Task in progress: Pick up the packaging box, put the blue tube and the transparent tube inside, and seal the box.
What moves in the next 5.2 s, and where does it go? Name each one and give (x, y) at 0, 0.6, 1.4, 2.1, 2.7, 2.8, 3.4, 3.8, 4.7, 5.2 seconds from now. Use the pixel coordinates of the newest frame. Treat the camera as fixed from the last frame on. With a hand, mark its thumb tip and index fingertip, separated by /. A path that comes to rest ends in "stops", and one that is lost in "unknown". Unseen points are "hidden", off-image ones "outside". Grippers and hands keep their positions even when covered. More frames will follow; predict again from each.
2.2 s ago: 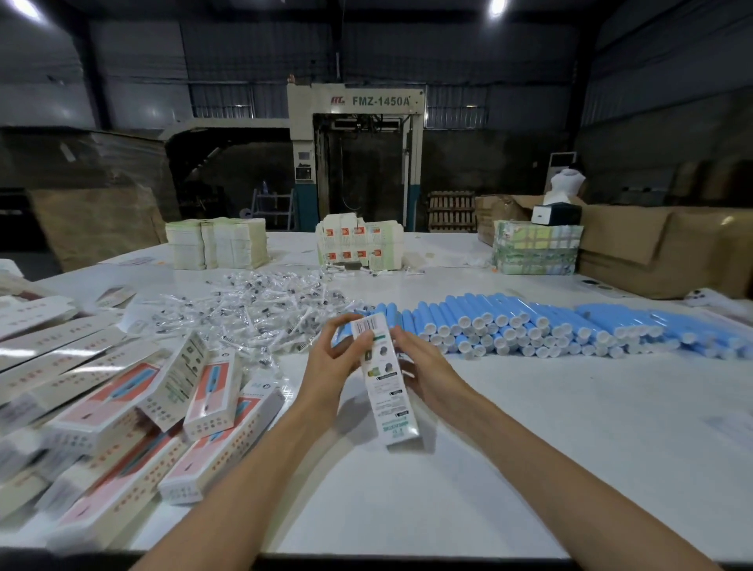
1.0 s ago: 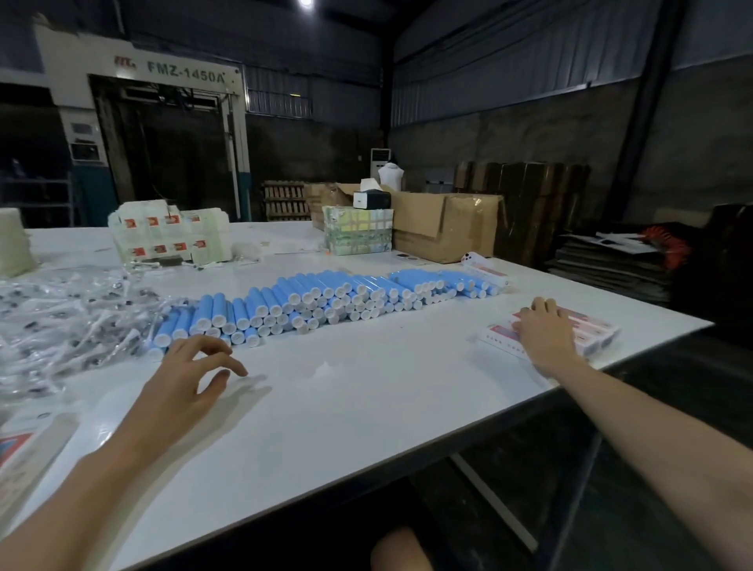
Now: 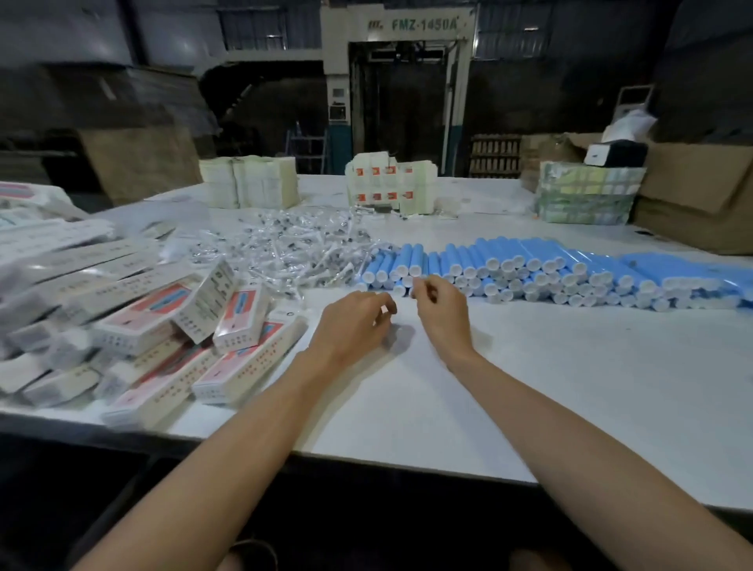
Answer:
white and pink packaging box: (205, 301) (200, 312) (376, 273) (376, 286) (389, 292) (395, 294) (408, 304) (408, 305) (374, 283) (385, 282)
blue tube with white cap: hidden hidden hidden hidden (449, 241) (469, 222) (453, 210) (438, 227) hidden hidden
left hand: (383, 313)/(390, 311) (273, 305)/(242, 294) (366, 256)/(376, 262) (378, 271)/(383, 269) (398, 277)/(398, 268) (404, 280)/(402, 269) (416, 287)/(413, 272) (418, 288)/(416, 274) (383, 266)/(399, 266) (396, 272)/(395, 264)
right hand: (419, 282)/(418, 303) (416, 283)/(412, 304) (423, 285)/(417, 301) (417, 257)/(416, 259) (445, 226)/(451, 222) (469, 211)/(468, 209) (447, 205)/(480, 152) (429, 238)/(432, 200) unknown

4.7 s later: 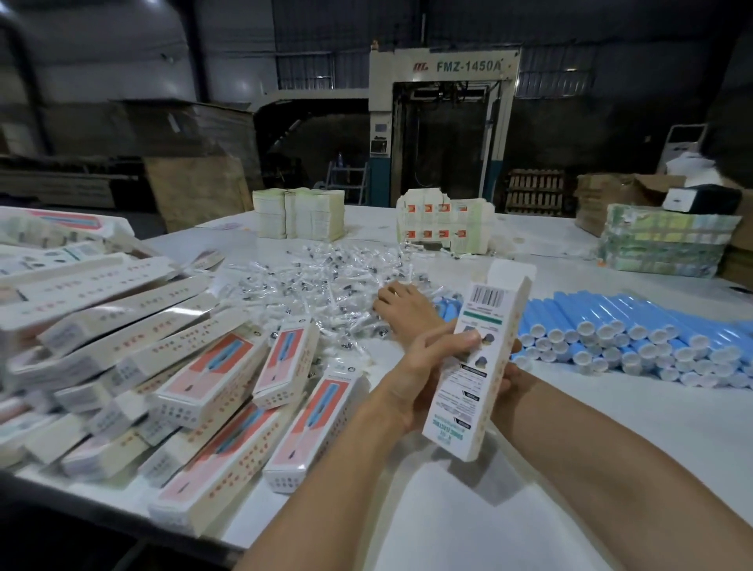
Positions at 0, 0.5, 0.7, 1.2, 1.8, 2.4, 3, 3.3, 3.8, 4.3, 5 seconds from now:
white and pink packaging box: (476, 365) (481, 357) (496, 372) (507, 387) (507, 384) (518, 398) (519, 410) (527, 419) (531, 421) (530, 428) (533, 442)
transparent wrapped applicator tube: hidden (528, 273) (605, 246) (537, 284) hidden hidden hidden hidden hidden hidden hidden
left hand: (477, 336)/(485, 332) (486, 341)/(478, 327) (502, 355)/(491, 332) (522, 369)/(505, 338) (520, 364)/(505, 338) (530, 363)/(510, 301) (529, 372)/(509, 318) (539, 382)/(526, 328) (539, 384)/(519, 328) (547, 390)/(518, 328) (555, 399)/(539, 332)

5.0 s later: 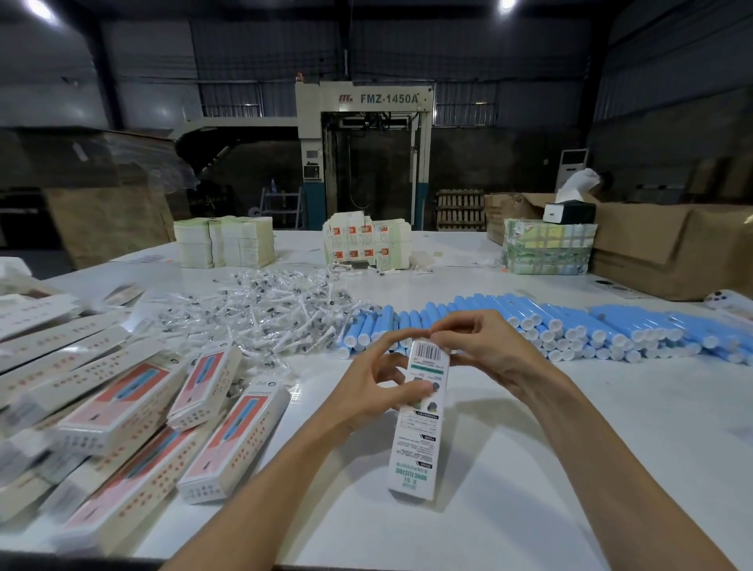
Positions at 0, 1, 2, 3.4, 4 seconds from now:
white and pink packaging box: (419, 418) (406, 409) (424, 382) outside hidden
left hand: (430, 379)/(419, 328) (400, 340)/(395, 327) (392, 338)/(389, 327) (411, 395)/(427, 402) (340, 375)/(336, 357)
right hand: (432, 339)/(429, 339) (410, 341)/(410, 329) (417, 338)/(396, 355) outside (412, 351)/(407, 364)

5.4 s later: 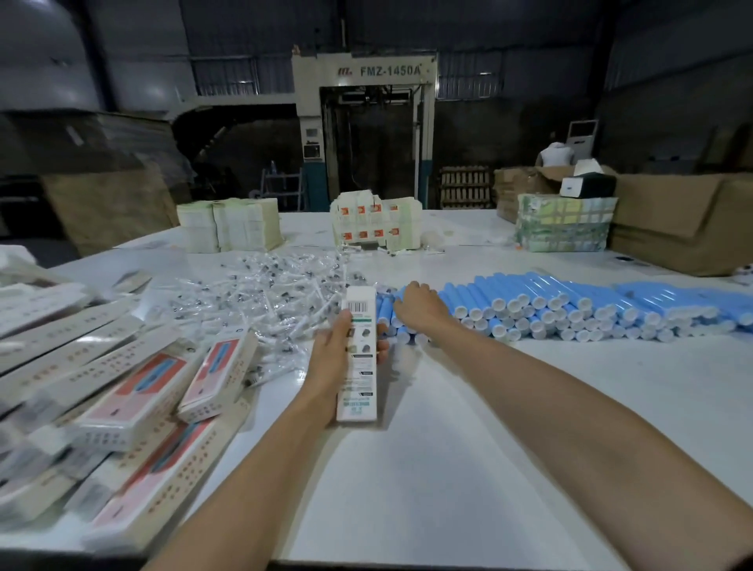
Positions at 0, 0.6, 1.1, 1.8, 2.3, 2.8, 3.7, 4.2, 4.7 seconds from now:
white and pink packaging box: (358, 356) (392, 373) (393, 378) (371, 370) (392, 360) (410, 351) (403, 370) (404, 362) (416, 363)
blue tube with white cap: hidden (445, 244) (427, 263) hidden hidden hidden hidden hidden hidden
left hand: (347, 313)/(374, 326) (405, 331)/(405, 319) (407, 332)/(407, 321) (381, 315)/(412, 322) unknown
right hand: (402, 301)/(414, 292) (449, 244)/(437, 242) (417, 268)/(447, 210) (399, 333)/(382, 335) unknown

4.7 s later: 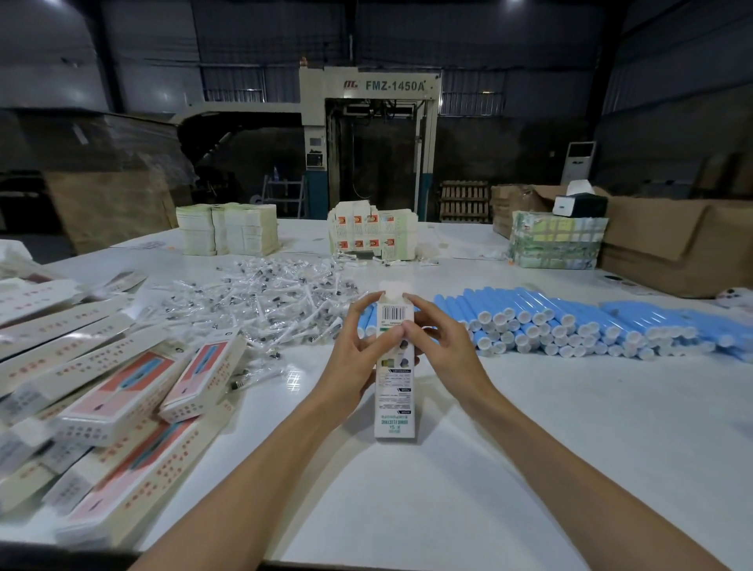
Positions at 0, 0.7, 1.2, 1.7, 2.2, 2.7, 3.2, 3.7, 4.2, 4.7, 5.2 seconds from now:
white and pink packaging box: (395, 370) (405, 390) (401, 389) (402, 391) (402, 396) (394, 390) (396, 390) (404, 385) (440, 378) (622, 424) outside
left hand: (401, 328)/(382, 294) (412, 338)/(405, 313) (412, 336)/(405, 312) (417, 344)/(396, 307) (421, 349)/(405, 310) (404, 337)/(390, 313) (405, 336)/(392, 316) (403, 334)/(388, 316) (411, 349)/(392, 321) (412, 375)/(425, 362) (410, 380)/(427, 377)
right hand: (407, 320)/(404, 293) (430, 309)/(428, 300) (431, 301)/(418, 310) (421, 312)/(420, 315) (424, 322)/(422, 325) (407, 327)/(401, 318) (407, 326)/(404, 320) (412, 319)/(395, 323) (419, 333)/(403, 341) (614, 382)/(622, 368) outside

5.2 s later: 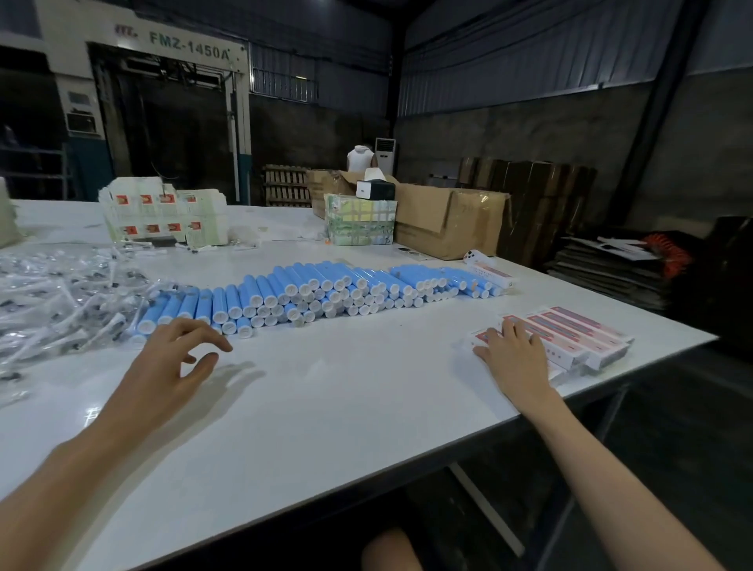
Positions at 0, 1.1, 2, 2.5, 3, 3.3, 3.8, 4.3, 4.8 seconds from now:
white and pink packaging box: (485, 353) (501, 370) hidden hidden hidden hidden hidden hidden hidden
white and pink packaging box: outside outside (54, 357) (137, 327) (135, 348) (137, 348) (143, 346) (158, 351) (165, 356)
blue tube with white cap: hidden hidden hidden hidden hidden (200, 322) (217, 350) (256, 244) (206, 240)
left hand: (211, 362)/(228, 353) (181, 365)/(197, 364) outside (139, 311)/(147, 309) (140, 322)/(151, 323) (144, 323)/(153, 323) (151, 326)/(156, 320) (172, 330)/(175, 316) (178, 331)/(180, 316)
right hand: (481, 347)/(492, 334) (200, 316)/(210, 337) (201, 330)/(215, 353) (214, 332)/(205, 309) (212, 340)/(195, 322) (236, 360)/(217, 332) (210, 363)/(233, 348) (251, 232)/(249, 244) (193, 237)/(233, 194)

